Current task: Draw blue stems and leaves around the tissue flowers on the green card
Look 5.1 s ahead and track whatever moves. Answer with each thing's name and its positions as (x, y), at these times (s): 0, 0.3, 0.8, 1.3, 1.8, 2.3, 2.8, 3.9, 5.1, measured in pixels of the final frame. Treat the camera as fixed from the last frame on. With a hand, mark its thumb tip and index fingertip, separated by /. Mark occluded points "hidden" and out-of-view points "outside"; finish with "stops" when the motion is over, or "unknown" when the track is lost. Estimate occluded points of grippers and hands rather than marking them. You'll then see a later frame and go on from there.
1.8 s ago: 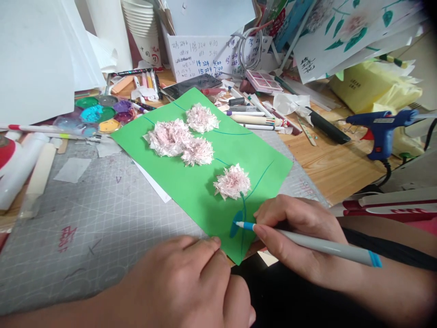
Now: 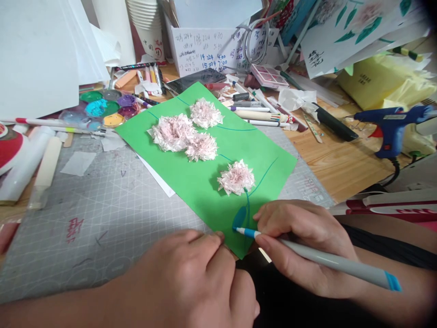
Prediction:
grey marker with blue ends: (317, 256) (318, 264) (316, 253) (320, 264) (324, 256) (332, 205) (320, 214) (334, 215) (333, 215)
left hand: (253, 298)/(228, 292) (246, 284)/(224, 295) (248, 282)/(230, 287) (247, 283)/(225, 297) (244, 279)/(223, 293) (238, 278)/(221, 291) (239, 275)/(222, 288) (240, 279)/(222, 291) (239, 280)/(223, 289)
right hand: (259, 238)/(271, 250) (259, 242)/(272, 255) (260, 232)/(276, 246) (260, 241)/(273, 255) (262, 236)/(275, 251) (278, 194)/(293, 203) (271, 203)/(287, 214) (279, 204)/(297, 218) (278, 203)/(295, 217)

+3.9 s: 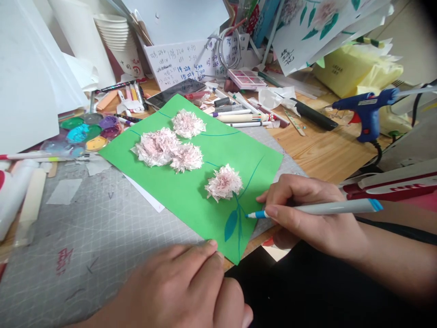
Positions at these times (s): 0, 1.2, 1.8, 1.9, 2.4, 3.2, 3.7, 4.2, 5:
grey marker with blue ends: (315, 210) (313, 209) (323, 217) (321, 207) (323, 218) (315, 213) (334, 236) (322, 215) (320, 218)
left hand: (232, 288)/(218, 302) (231, 289)/(219, 300) (231, 284)/(219, 299) (235, 286)/(222, 299) (244, 298)/(221, 303) (235, 286)/(224, 296) (235, 288)/(223, 298) (234, 287)/(221, 296) (236, 291)/(223, 298)
right hand: (265, 205)/(282, 217) (263, 204)/(281, 216) (271, 217)/(289, 233) (269, 206)/(286, 220) (268, 211)/(281, 227) (262, 205)/(277, 216) (272, 223)/(285, 244) (268, 203)/(279, 217) (268, 209)/(278, 223)

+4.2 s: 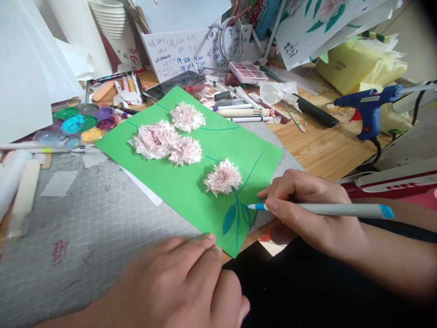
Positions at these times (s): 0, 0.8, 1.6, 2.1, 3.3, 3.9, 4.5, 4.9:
grey marker with blue ends: (322, 210) (320, 212) (319, 211) (317, 207) (320, 212) (314, 203) (332, 199) (333, 214)
left hand: (232, 279)/(219, 288) (233, 282)/(220, 289) (233, 278)/(220, 287) (228, 278)/(218, 288) (234, 284)/(218, 292) (235, 283)/(220, 288) (233, 281)/(220, 287) (237, 315)/(224, 316)
right hand: (268, 198)/(278, 211) (267, 203)/(277, 217) (263, 203)/(276, 217) (263, 199)/(277, 212) (267, 208)/(279, 225) (266, 195)/(277, 211) (277, 194)/(296, 209) (288, 202)/(291, 197)

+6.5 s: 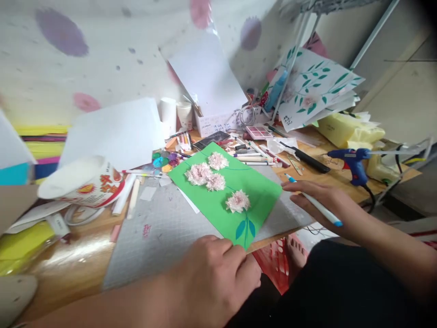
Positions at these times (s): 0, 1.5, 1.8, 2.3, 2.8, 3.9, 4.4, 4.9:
grey marker with blue ends: (313, 201) (287, 228) (321, 222) (263, 213) (265, 214) (265, 213) (270, 210) (270, 211)
left hand: (254, 276)/(244, 284) outside/(249, 326) (252, 301)/(245, 292) (229, 267)/(230, 270) (226, 259)/(227, 267) (225, 271)/(226, 272) (224, 264)/(226, 272) (227, 257)/(227, 271)
right hand: (292, 199)/(283, 192) (264, 214)/(269, 212) (292, 209)/(287, 197) (244, 214)/(249, 216) (243, 219)/(247, 224) (244, 219)/(250, 223) (249, 218)/(256, 225) (247, 221)/(254, 226)

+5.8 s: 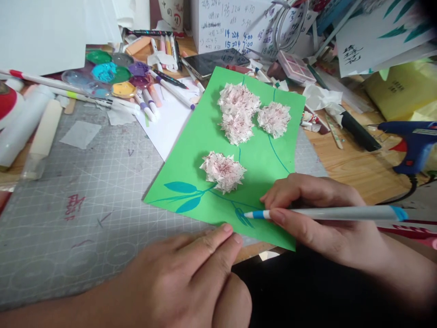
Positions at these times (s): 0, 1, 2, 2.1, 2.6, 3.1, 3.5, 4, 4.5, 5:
grey marker with blue ends: (326, 214) (335, 214) (324, 212) (325, 212) (329, 212) (323, 212) (328, 216) (336, 213) (335, 219) (331, 211)
left hand: (231, 285)/(226, 285) (227, 280)/(225, 292) (226, 282)/(222, 288) (232, 288)/(223, 289) (231, 288)/(223, 286) (232, 285)/(226, 293) (228, 282)/(224, 292) (246, 317)/(229, 289) (222, 283)/(221, 296) (223, 286)/(222, 296)
right hand: (270, 213)/(282, 224) (273, 216)/(284, 229) (267, 211)/(276, 219) (267, 211)/(276, 220) (269, 210)/(280, 222) (267, 208)/(273, 215) (270, 216)/(281, 229) (276, 214)/(287, 225) (277, 219)/(288, 232) (272, 209)/(279, 217)

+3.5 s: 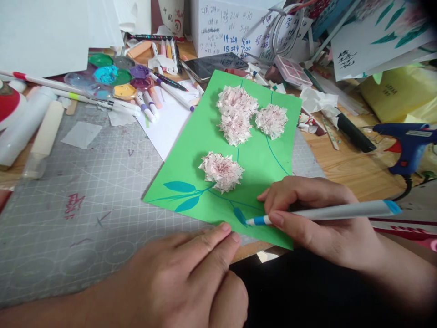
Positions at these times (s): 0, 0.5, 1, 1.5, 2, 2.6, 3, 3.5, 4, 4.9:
grey marker with blue ends: (324, 213) (331, 210) (330, 216) (326, 209) (341, 223) (334, 217) (321, 216) (333, 216) (331, 219) (336, 218)
left hand: (226, 280)/(222, 290) (244, 314)/(227, 288) (220, 281)/(219, 294) (221, 284)/(220, 294) (238, 303)/(226, 287) (222, 276)/(223, 287) (241, 302)/(229, 284) (229, 279)/(225, 285) (232, 285)/(228, 286) (226, 274)/(224, 287)
right hand: (268, 215)/(279, 227) (273, 212)/(284, 223) (274, 217)/(285, 230) (269, 208)/(276, 216) (278, 224)/(294, 241) (277, 217)/(290, 231) (264, 215)/(271, 220) (274, 221)/(286, 232) (272, 222)/(282, 232) (275, 220)/(290, 236)

